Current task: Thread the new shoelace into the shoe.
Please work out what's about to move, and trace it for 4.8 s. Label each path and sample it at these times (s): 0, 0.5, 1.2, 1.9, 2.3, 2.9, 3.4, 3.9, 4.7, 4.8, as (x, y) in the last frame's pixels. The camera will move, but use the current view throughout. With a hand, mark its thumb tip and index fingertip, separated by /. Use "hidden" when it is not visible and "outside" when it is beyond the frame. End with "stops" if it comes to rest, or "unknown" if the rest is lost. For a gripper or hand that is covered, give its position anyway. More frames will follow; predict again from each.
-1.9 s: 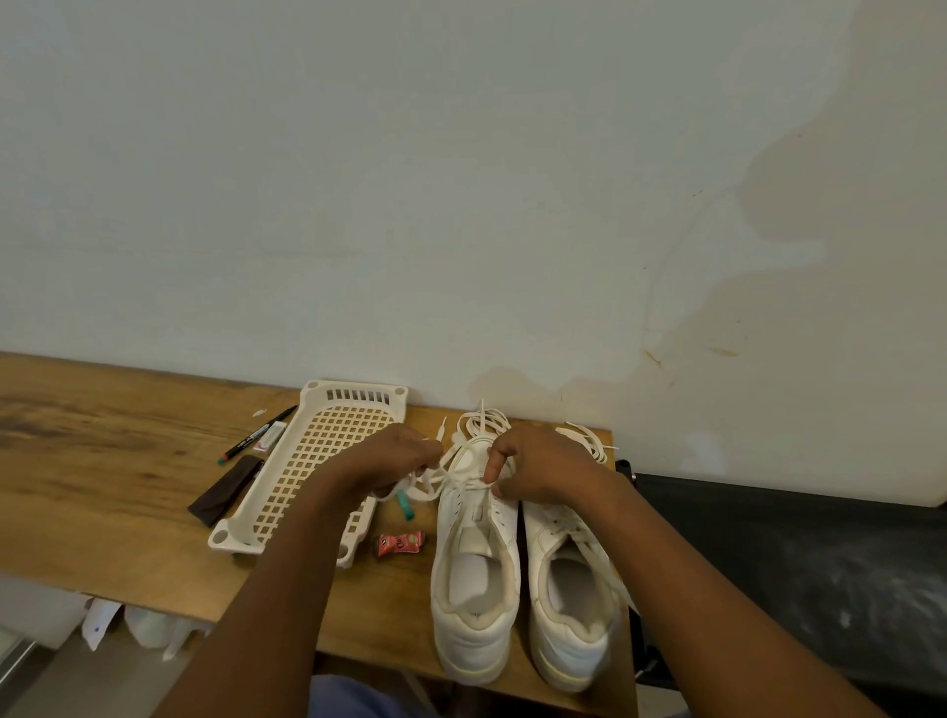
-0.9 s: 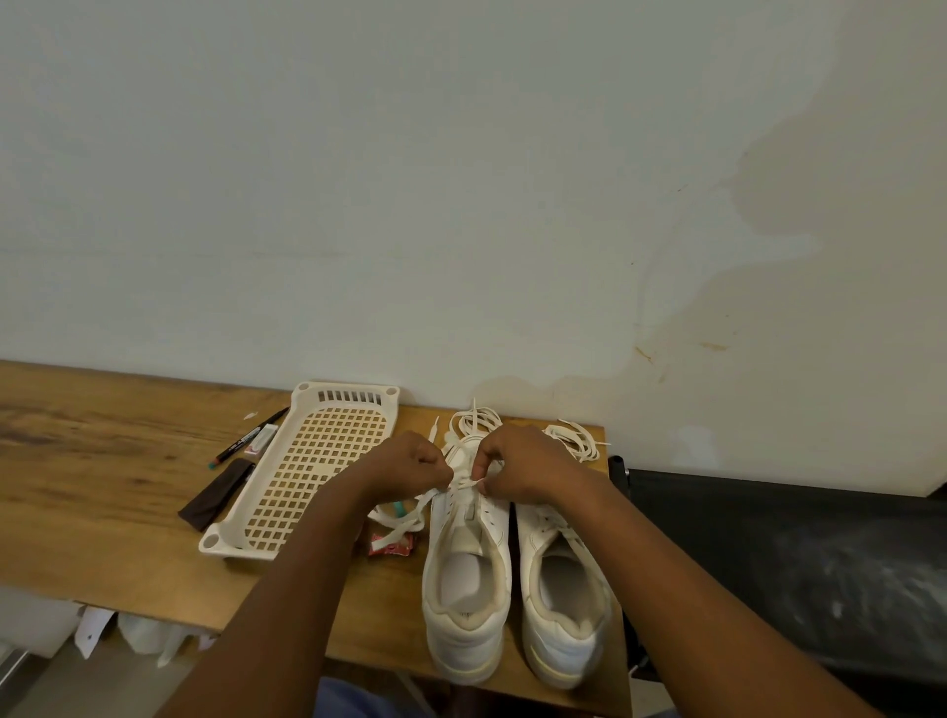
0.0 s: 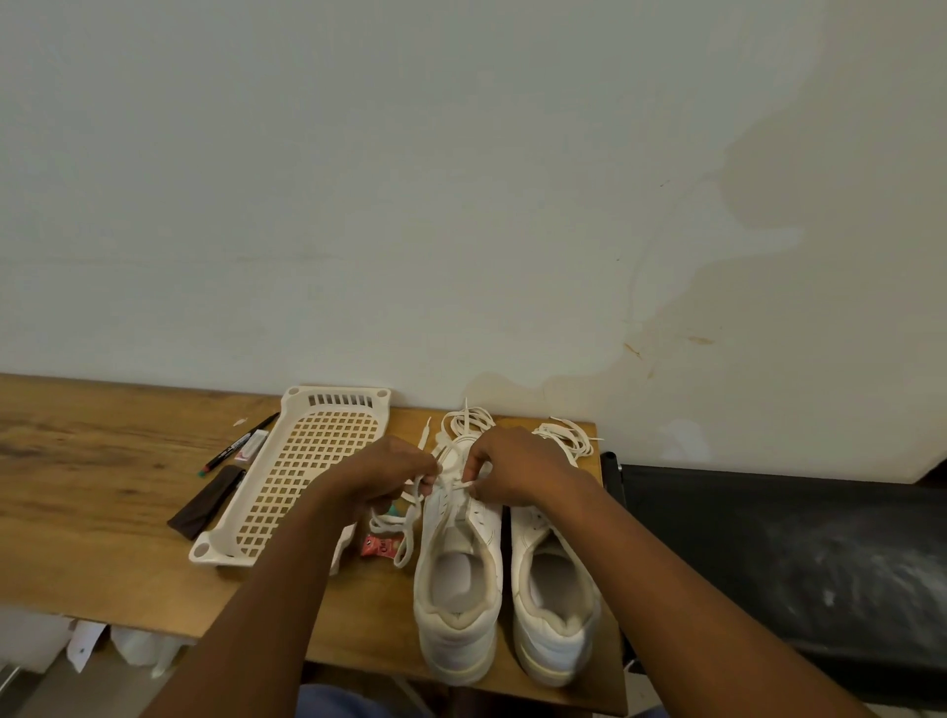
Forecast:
white flat shoelace: (435, 486) (447, 492) (445, 491) (448, 491) (451, 491) (400, 479) (427, 449) (400, 428) (393, 455) (398, 470)
left hand: (429, 475)/(423, 489) (443, 499)/(444, 488) (437, 491)/(423, 493) (436, 503)/(436, 494) (441, 496)/(435, 497) (380, 452)/(383, 452) (447, 431)/(443, 443) (361, 461)/(354, 446) (368, 443)/(376, 436) (385, 448)/(396, 422)
right hand: (472, 488)/(465, 480) (470, 488)/(465, 479) (466, 500)/(463, 483) (466, 495)/(463, 478) (464, 490)/(464, 480) (470, 461)/(446, 453) (463, 410)/(456, 412) (521, 356)/(512, 363) (493, 422)/(473, 431) (487, 426)/(467, 437)

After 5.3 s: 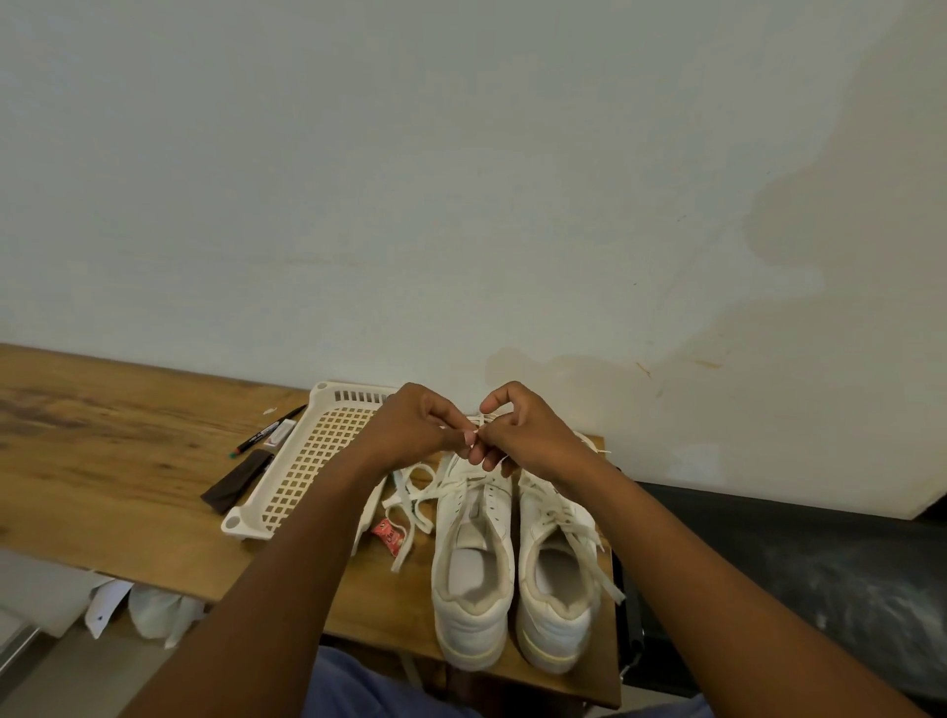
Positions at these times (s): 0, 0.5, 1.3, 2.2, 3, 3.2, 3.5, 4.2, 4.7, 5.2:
white flat shoelace: (436, 471) (427, 500) (486, 485) (483, 476) (493, 461) (517, 438) (489, 477) (490, 473) (502, 482) (503, 482)
left hand: (469, 433)/(471, 432) (465, 486)/(472, 481) (488, 490)/(474, 482) (483, 467)/(487, 458) (485, 503)/(475, 454) (483, 502)/(474, 453) (484, 502)/(475, 452) (483, 507)/(477, 454) (454, 471)/(455, 460) (450, 490)/(439, 488)
right hand: (484, 436)/(486, 419) (474, 490)/(493, 475) (515, 491)/(509, 487) (497, 465)/(509, 472) (516, 416)/(511, 422) (522, 377)/(526, 385) (504, 473)/(512, 474) (496, 474)/(512, 473) (520, 466)/(547, 453) (525, 453)/(540, 438)

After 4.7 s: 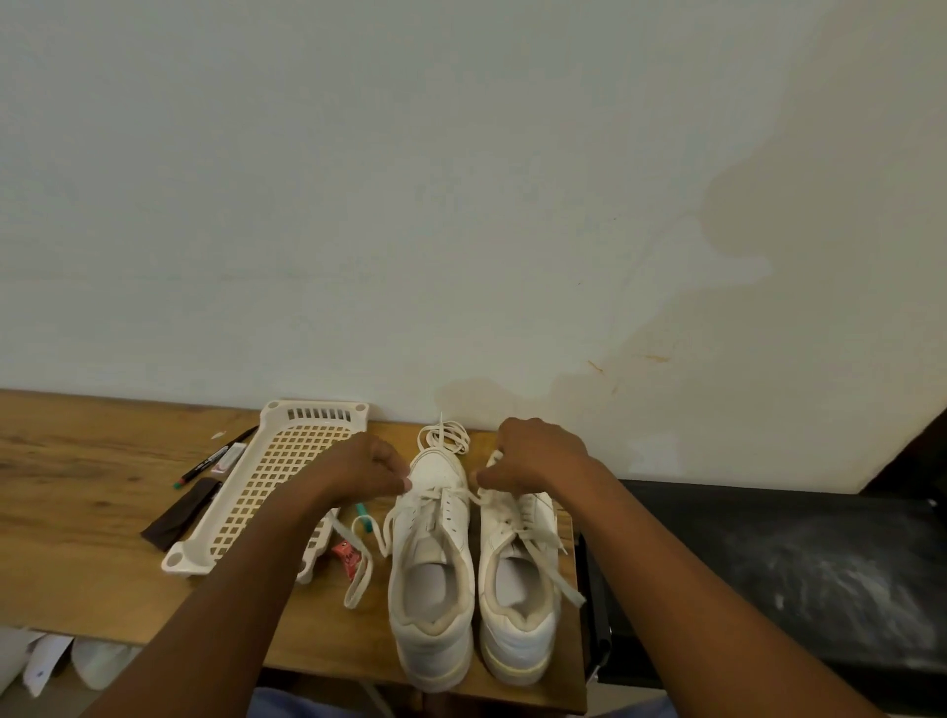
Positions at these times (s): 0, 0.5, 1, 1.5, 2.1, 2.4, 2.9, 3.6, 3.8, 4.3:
white flat shoelace: (459, 493) (460, 493) (442, 495) (447, 467) (439, 424) (417, 417) (448, 433) (468, 456) (461, 480) (415, 501)
left hand: (410, 486)/(411, 473) (408, 505)/(396, 504) (406, 499)/(388, 500) (434, 460)/(444, 451) (441, 438)/(450, 414) (390, 437)/(390, 440) (450, 415)/(452, 419) (418, 454)/(395, 469) (436, 504)/(400, 512) (393, 510)/(393, 510)
right hand: (475, 475)/(503, 459) (481, 462)/(496, 444) (456, 487)/(465, 488) (431, 423)/(458, 462) (449, 386)/(463, 428) (452, 372)/(476, 421) (452, 379)/(462, 423) (488, 342)/(489, 366) (463, 416)/(448, 406) (435, 502)/(433, 508)

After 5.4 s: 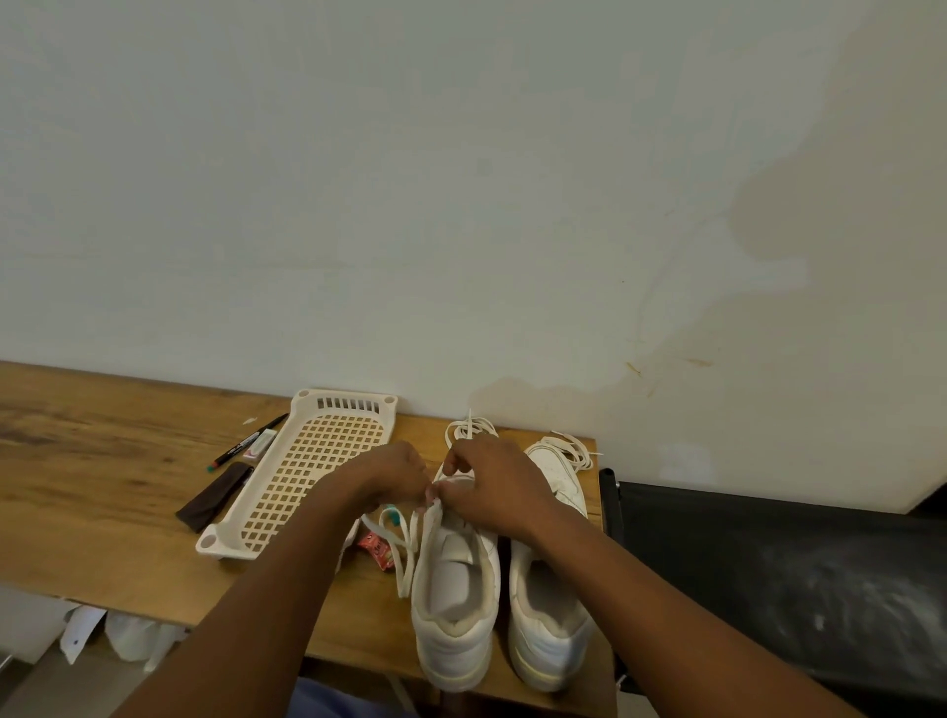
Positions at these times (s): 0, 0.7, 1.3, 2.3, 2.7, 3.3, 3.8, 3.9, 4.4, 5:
white flat shoelace: (435, 486) (431, 503) (427, 513) (423, 501) (417, 485) (426, 507) (416, 492) (416, 475) (414, 500) (407, 464)
left hand: (418, 504)/(420, 502) (441, 492)/(423, 502) (437, 507)/(425, 512) (456, 466)/(433, 497) (443, 451)/(429, 462) (454, 498)/(440, 491) (440, 458)/(422, 470) (437, 449)/(424, 459) (450, 473)/(417, 498) (436, 393)/(440, 416)
right hand: (434, 483)/(447, 477) (425, 512)/(453, 472) (425, 519)/(455, 467) (439, 542)/(456, 458) (444, 539)/(463, 461) (465, 538)/(467, 451) (461, 539)/(471, 453) (462, 538)/(472, 451) (462, 536)/(468, 453) (432, 513)/(434, 484)

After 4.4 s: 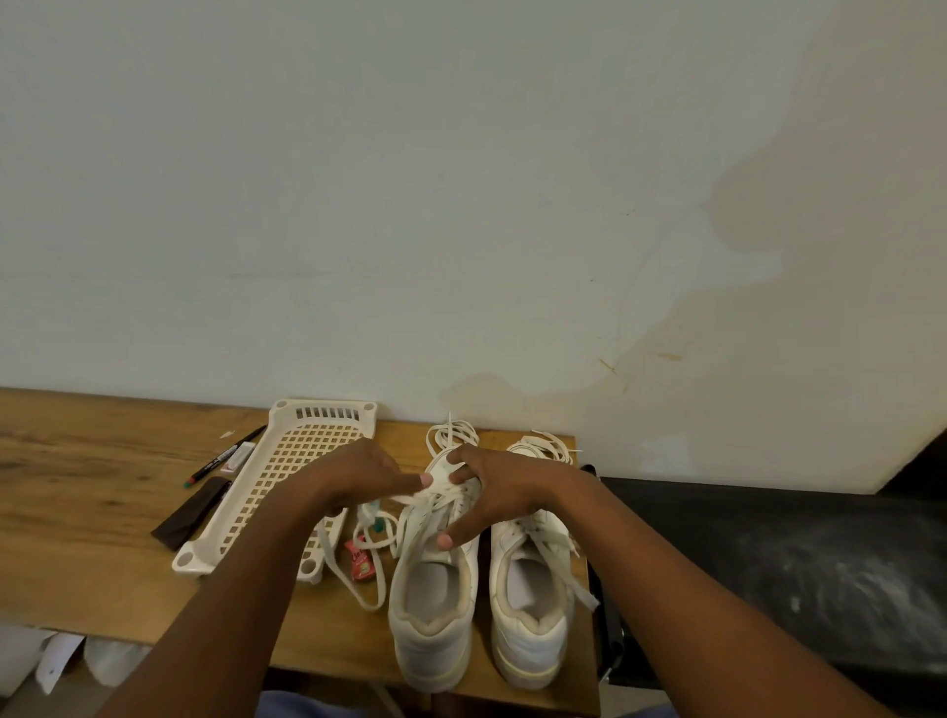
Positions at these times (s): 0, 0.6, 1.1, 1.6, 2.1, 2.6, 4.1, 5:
white flat shoelace: (394, 506) (383, 471) (377, 456) (458, 411) (447, 412) (330, 607) (430, 496) (459, 505)
left hand: (429, 477)/(397, 503) (409, 398)/(415, 421) (358, 355)/(389, 369) (311, 368)/(335, 370) (302, 404)/(329, 390) (385, 402)/(408, 381) (436, 480)/(438, 472) (450, 509)/(449, 505)
right hand: (441, 539)/(447, 456) (410, 518)/(412, 489) (400, 512)/(402, 471) (466, 336)/(449, 323) (418, 381)/(391, 377) (307, 557)/(293, 571) (478, 474)/(471, 476) (494, 508)/(487, 512)

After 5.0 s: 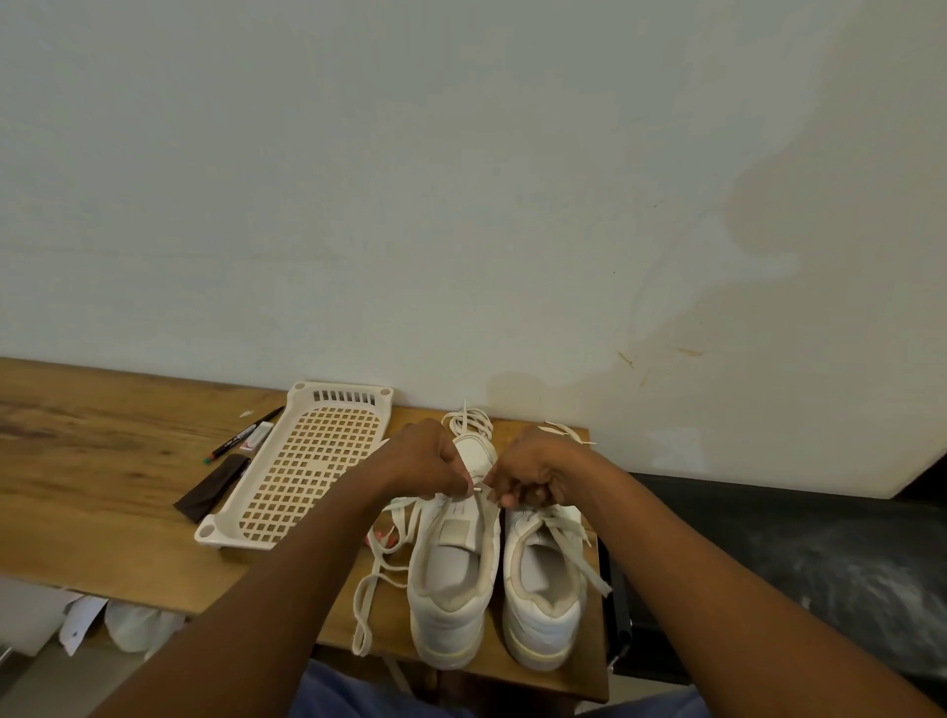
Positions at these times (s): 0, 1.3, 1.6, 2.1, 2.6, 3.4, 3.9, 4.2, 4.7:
white flat shoelace: (473, 490) (473, 470) (488, 429) (477, 455) (475, 477) (504, 465) (499, 477) (494, 475) (474, 467)
left hand: (466, 494)/(464, 490) (475, 509)/(479, 454) (472, 510)/(478, 455) (471, 511)/(476, 456) (470, 514)/(474, 455) (463, 499)/(466, 460) (455, 477)/(454, 449) (456, 494)/(431, 495) (453, 500)/(437, 499)
right hand: (509, 494)/(501, 499) (495, 465)/(500, 462) (499, 398)/(494, 407) (487, 418)/(484, 432) (486, 479)/(503, 482) (509, 422)/(542, 430) (512, 432)/(539, 431) (532, 421)/(505, 401) (493, 442)/(479, 436)

